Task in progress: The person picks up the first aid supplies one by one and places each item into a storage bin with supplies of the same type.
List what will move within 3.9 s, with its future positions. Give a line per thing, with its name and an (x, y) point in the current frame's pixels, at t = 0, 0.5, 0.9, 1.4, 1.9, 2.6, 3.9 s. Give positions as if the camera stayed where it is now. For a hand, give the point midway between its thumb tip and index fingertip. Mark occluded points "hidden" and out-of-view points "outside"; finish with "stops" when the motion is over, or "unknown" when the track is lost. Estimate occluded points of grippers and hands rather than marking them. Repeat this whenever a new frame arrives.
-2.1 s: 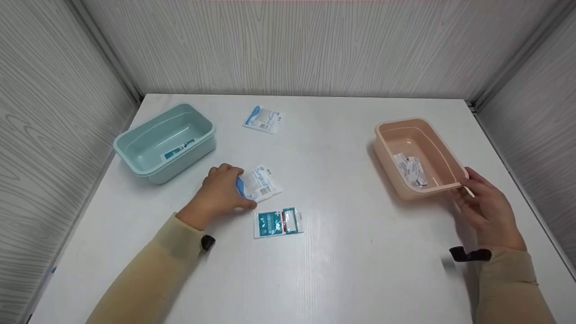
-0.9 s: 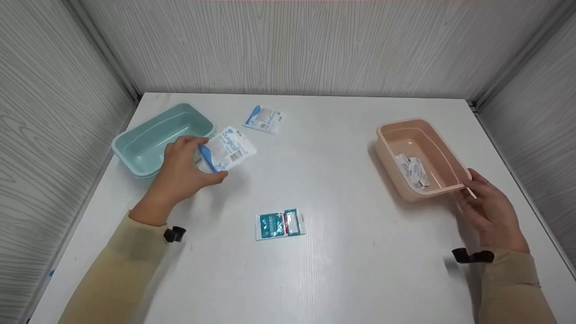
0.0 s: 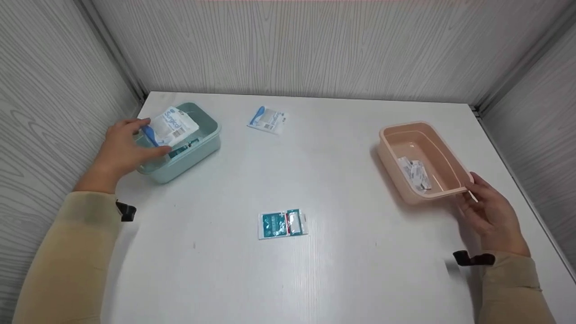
white and blue gauze packet: (170, 127) (170, 136) (179, 146) stops
left hand: (157, 129) (150, 126) (155, 125) (180, 134) (228, 166) (259, 199) (268, 225)

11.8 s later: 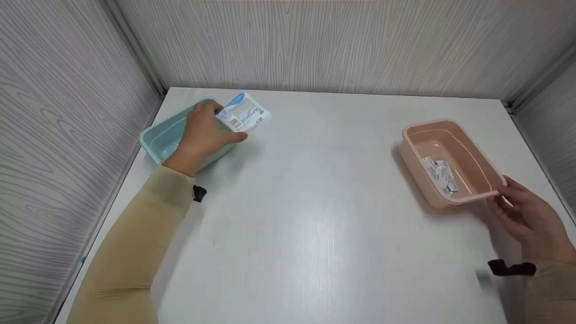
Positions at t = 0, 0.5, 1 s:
white and blue gauze packet: (243, 113) (204, 115) (194, 130)
left hand: (230, 117) (191, 116) (180, 121)

